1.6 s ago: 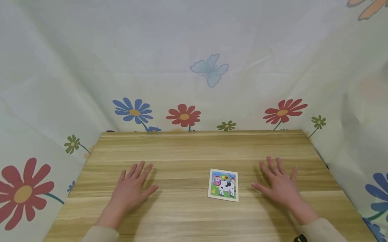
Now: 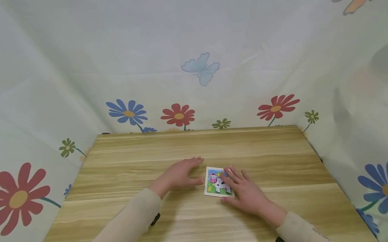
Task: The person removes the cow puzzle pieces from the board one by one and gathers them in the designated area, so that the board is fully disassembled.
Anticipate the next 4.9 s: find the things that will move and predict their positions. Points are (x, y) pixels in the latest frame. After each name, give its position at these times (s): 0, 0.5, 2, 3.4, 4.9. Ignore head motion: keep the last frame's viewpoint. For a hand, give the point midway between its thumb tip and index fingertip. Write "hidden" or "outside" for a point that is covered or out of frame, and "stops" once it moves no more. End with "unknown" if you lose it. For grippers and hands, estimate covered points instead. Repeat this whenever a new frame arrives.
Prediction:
left hand: (200, 169) (207, 172) stops

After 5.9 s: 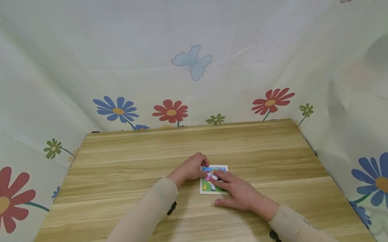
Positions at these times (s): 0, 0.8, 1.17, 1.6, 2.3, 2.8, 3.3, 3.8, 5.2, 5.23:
blue puzzle piece with cow's forehead: (207, 171) (207, 171) (207, 170) (207, 170) (197, 169) (183, 168) (169, 165) (160, 164) hidden hidden
left hand: (204, 169) (204, 168) (203, 168) (202, 167) (194, 165) (180, 163) (167, 161) (158, 160) (164, 158) (166, 158)

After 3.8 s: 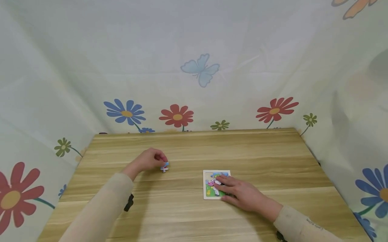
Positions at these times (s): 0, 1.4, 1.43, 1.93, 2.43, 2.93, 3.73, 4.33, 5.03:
left hand: (163, 162) (169, 161) (171, 161) (192, 165) (204, 170) (207, 172) (208, 173) stops

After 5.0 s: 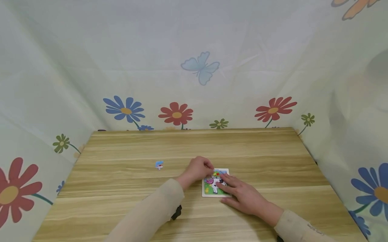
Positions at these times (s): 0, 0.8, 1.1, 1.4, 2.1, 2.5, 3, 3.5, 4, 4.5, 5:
puzzle piece with yellow sunflower: (216, 173) (191, 165) (180, 163) (175, 164) (173, 164) stops
left hand: (209, 169) (185, 161) (175, 159) (171, 160) (168, 160) (169, 161) (169, 163) (174, 159) (196, 163) (208, 169) (209, 170)

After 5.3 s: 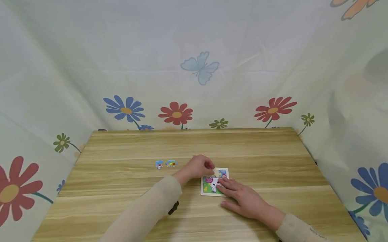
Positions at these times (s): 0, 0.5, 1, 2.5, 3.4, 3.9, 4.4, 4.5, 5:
blue puzzle piece with red barn: (222, 173) (222, 173) (223, 174) (223, 174) (224, 174) (214, 167) (196, 163) (193, 162) (185, 161)
left hand: (210, 169) (215, 169) (216, 170) (216, 167) (219, 168) (208, 161) (191, 157) (188, 157) (179, 155)

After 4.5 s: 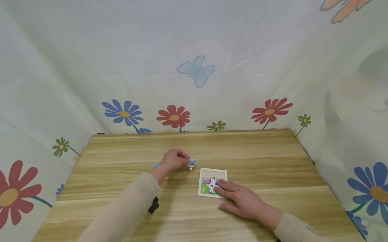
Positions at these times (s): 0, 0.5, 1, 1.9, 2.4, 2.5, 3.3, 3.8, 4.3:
blue puzzle piece with red barn: (191, 164) (182, 163) (183, 164) (182, 165) (182, 165) (183, 165) hidden hidden (182, 165)
left hand: (186, 159) (177, 157) (177, 159) (177, 159) (178, 161) (178, 161) (186, 161) (196, 170) (201, 176)

